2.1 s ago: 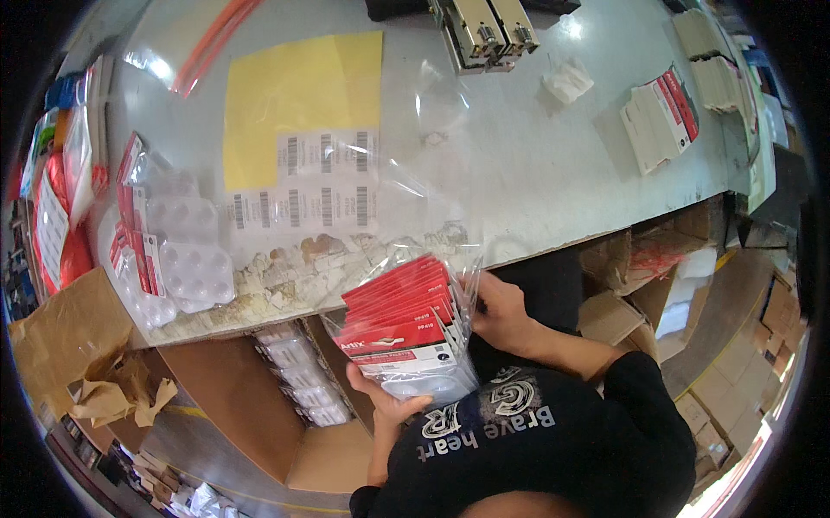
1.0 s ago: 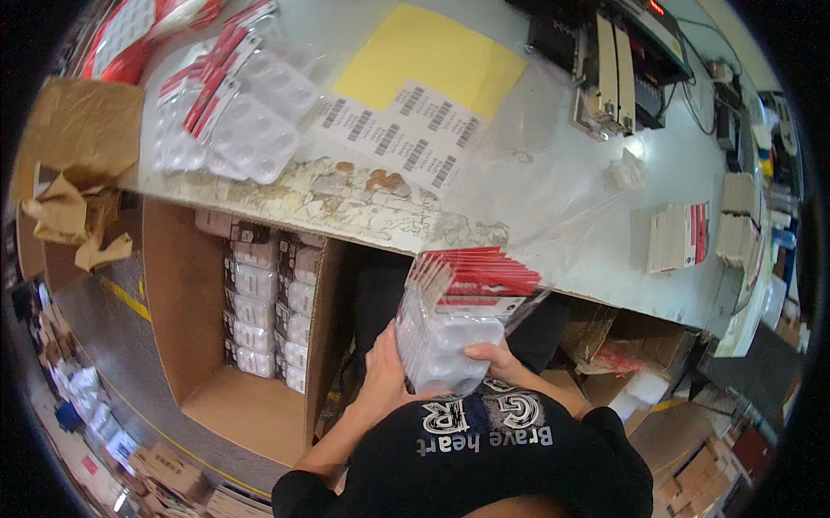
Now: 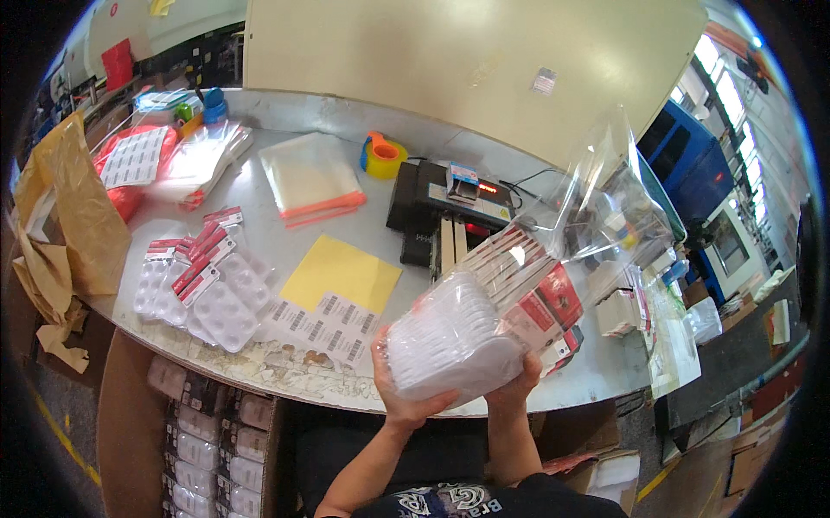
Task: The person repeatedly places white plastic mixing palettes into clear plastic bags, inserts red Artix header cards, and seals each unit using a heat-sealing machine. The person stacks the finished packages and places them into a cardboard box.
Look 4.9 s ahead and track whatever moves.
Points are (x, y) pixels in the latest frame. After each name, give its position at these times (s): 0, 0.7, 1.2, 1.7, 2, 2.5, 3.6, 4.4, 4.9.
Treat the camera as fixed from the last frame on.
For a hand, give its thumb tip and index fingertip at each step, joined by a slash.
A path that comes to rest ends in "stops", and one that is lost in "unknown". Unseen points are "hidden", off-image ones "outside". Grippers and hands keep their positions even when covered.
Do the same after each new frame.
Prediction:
bundle of white palettes with red header cards: (477, 326) (444, 311) (416, 320) (371, 339) (378, 320) (379, 323) (379, 323) (394, 379) (386, 455)
large clear plastic bag: (538, 272) (457, 283) (410, 327) (364, 355) (372, 340) (382, 346) (380, 353) (411, 378) (394, 451)
thin red adhesive liner strip: hidden hidden hidden hidden hidden (409, 411) (564, 437) hidden hidden
left hand: (456, 392)/(392, 326) (422, 372)/(373, 336) (401, 380)/(357, 350) (351, 374)/(365, 376) (383, 374)/(387, 365) (366, 415)/(354, 415) (347, 414)/(346, 407) (317, 410)/(309, 407) (308, 440)/(312, 449)
right hand: (516, 362)/(490, 325) (457, 338)/(437, 323) (402, 366)/(405, 348) (378, 432)/(380, 412) (417, 446)/(412, 459) (385, 431)/(384, 420) (575, 452)/(576, 448) (504, 358)/(495, 354) (450, 415)/(437, 418)

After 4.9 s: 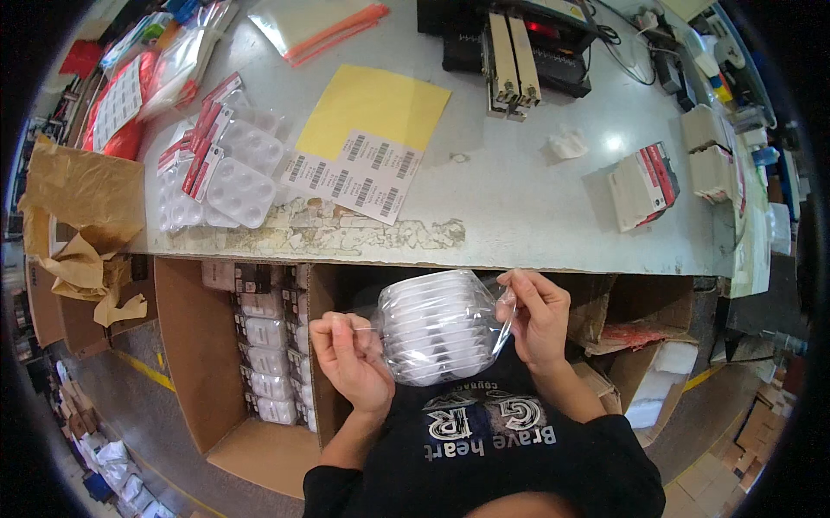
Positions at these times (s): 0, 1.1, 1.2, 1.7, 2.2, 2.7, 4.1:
bundle of white palettes with red header cards: (434, 328) (349, 192) (347, 194) (346, 183) (364, 176) (340, 118) (389, 127)
large clear plastic bag: (441, 328) (358, 195) (356, 196) (351, 184) (362, 174) (340, 117) (389, 127)
yellow sheet of barcode labels: (367, 140) (367, 140) (367, 140) (367, 140) (372, 99) (409, 128) (470, 198)
left hand: (335, 323)/(343, 333) (398, 156)/(381, 154) (391, 146)/(380, 142) (396, 244)/(407, 226) (384, 229)/(383, 209) (364, 174)/(362, 135) (408, 246)/(404, 235)
right hand: (516, 278)/(499, 279) (426, 275)/(409, 284) (482, 237)/(467, 259) (431, 173)/(427, 151) (423, 193)/(414, 163) (428, 209)/(407, 179) (412, 231)/(409, 215)

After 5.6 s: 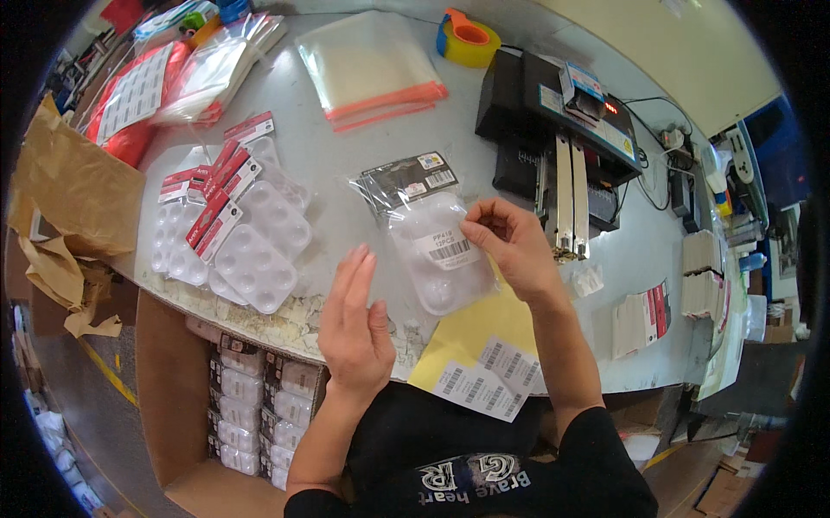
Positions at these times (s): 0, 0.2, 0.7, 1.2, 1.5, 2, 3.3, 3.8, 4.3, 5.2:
bundle of white palettes with red header cards: (428, 236) (433, 238) (429, 241) (319, 313) (252, 402) (316, 348) hidden hidden hidden hidden
large clear plastic bag: (428, 236) (433, 238) (429, 241) (319, 313) (252, 402) (316, 348) hidden hidden hidden hidden
white barcode label: (449, 249) (450, 248) (446, 251) (268, 354) hidden hidden hidden hidden hidden hidden
stack of bagged white palettes: hidden hidden hidden hidden hidden hidden hidden (438, 516) outside (567, 508)
left hand: (377, 296)/(372, 263) (413, 278)/(411, 236) (395, 280)/(386, 256) (338, 432)/(261, 385) (254, 420)/(225, 413) (286, 359)/(300, 333) (499, 337)/(501, 316) (570, 425)/(572, 416) (538, 422)/(544, 417) outside/(597, 483)
right hand: (466, 226)/(470, 223) (463, 227)/(465, 224) (479, 221)/(486, 212) (364, 443)/(340, 419) (391, 344)/(369, 315) (452, 341)/(436, 320) (397, 514)/outside (416, 486)/(438, 505) (416, 491)/(438, 497) outside/(571, 497)

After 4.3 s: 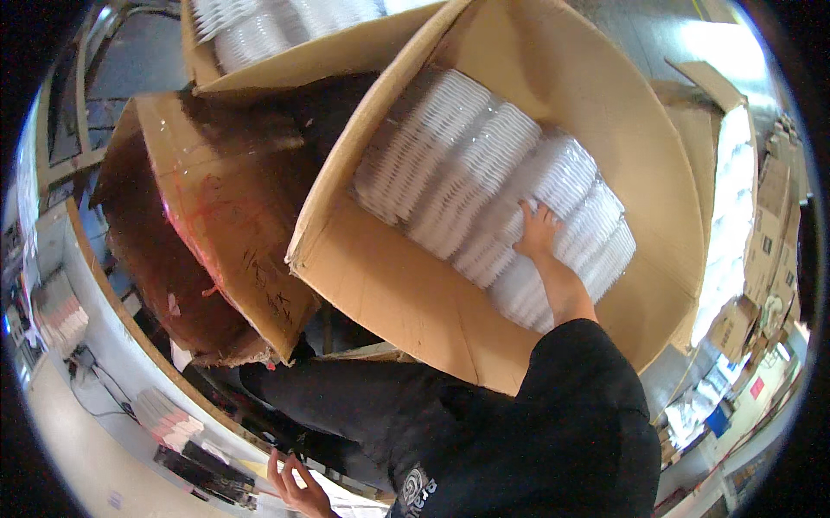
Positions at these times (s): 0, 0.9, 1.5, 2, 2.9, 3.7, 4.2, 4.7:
stack of bagged white palettes: (558, 181) (338, 431) (291, 486) (284, 504) outside stops
crumpled white tissue: (216, 451) (216, 451) (216, 451) (219, 442) (195, 450) (209, 452) stops
bagged white palette: hidden hidden hidden hidden (283, 513) outside outside outside
red Artix header card: hidden hidden hidden hidden (165, 447) (160, 452) (159, 449) outside
left hand: (297, 461)/(290, 457) (399, 502)/(268, 473) (290, 500)/(283, 473) (286, 503)/(283, 477) (289, 510)/(285, 505) outside outside/(273, 512) outside/(281, 517)
right hand: (519, 246)/(522, 203) (410, 439)/(324, 339) (277, 486)/(271, 457) (222, 434)/(210, 435) (193, 445)/(191, 439) (141, 432)/(140, 425) (162, 424)/(135, 407) outside

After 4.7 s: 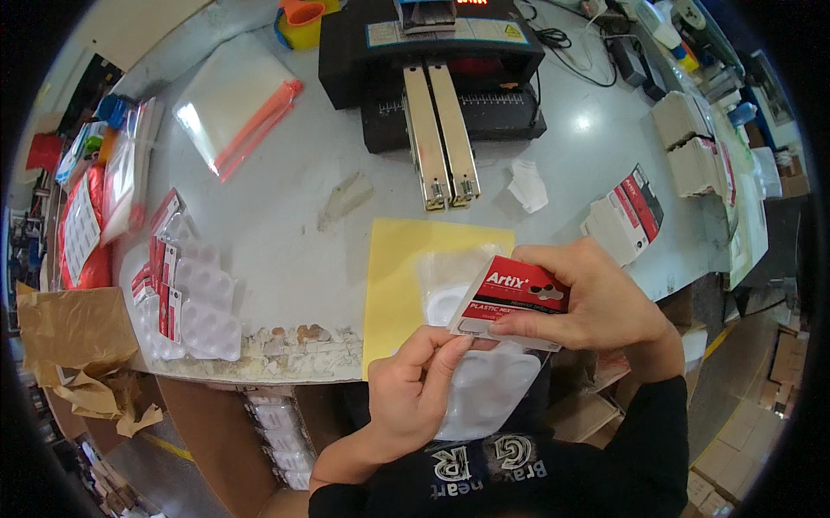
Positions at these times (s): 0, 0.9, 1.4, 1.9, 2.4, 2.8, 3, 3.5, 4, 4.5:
bagged white palette: (486, 388) (468, 372) (467, 315) (452, 270) (345, 287) stops
red Artix header card: (516, 302) (458, 269) (447, 223) (419, 187) (308, 229) stops
bagged white palette: hidden hidden hidden hidden (475, 344) (489, 365) (483, 366) (459, 375) (458, 382) (455, 311)
red Artix header card: hidden hidden hidden (633, 200) (629, 199) (507, 261) (496, 272) (453, 274) (448, 281) (437, 221)
left hand: (458, 340)/(469, 334) (389, 315)/(413, 326) (393, 255)/(404, 279) (387, 229)/(396, 247) (418, 322)/(403, 324) (462, 328)/(464, 325) (455, 324)/(459, 327) (403, 315)/(418, 322) (395, 318)/(416, 326) (398, 242)/(410, 260)
right hand: (500, 331)/(505, 286) (522, 307)/(516, 313) (491, 245)/(495, 256) (495, 214)/(488, 217) (608, 212)/(637, 180) (492, 299)/(501, 252) (478, 303)/(496, 262) (509, 307)/(516, 273) (516, 309)/(516, 318) (486, 230)/(483, 243)

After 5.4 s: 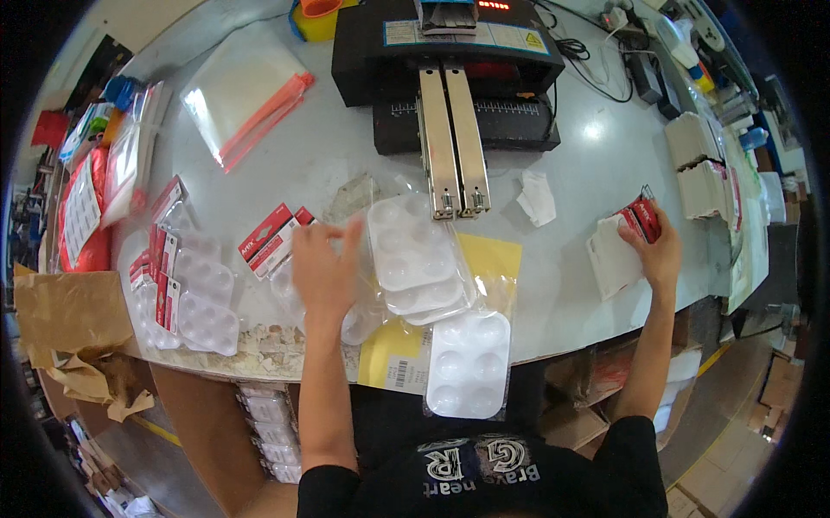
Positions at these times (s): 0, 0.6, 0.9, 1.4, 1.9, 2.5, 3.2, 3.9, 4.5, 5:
bagged white palette: (468, 363) (444, 382) (461, 375) (466, 376) (466, 388) (441, 369) (445, 296) (446, 295) (270, 264) (270, 264)
red Artix header card: (641, 220) (580, 287) (495, 296) (504, 300) (507, 305) (453, 277) (421, 200) (421, 201) (247, 216) (247, 216)
left hand: (352, 232)/(327, 236) (407, 332)/(410, 307) (429, 327)/(442, 312) (450, 337)/(458, 332) (451, 334)/(455, 334) (390, 308)/(403, 304) (394, 229)/(403, 252) (397, 229)/(406, 250) (426, 318)/(410, 318) (445, 310)/(433, 307)
right hand: (621, 230)/(651, 203) (560, 327)/(572, 250) (478, 326)/(494, 284) (485, 324)/(504, 285) (489, 321)/(510, 283) (515, 316)/(507, 316) (490, 228)/(482, 238) (490, 231)/(481, 236) (621, 237)/(653, 212) (613, 239)/(651, 213)

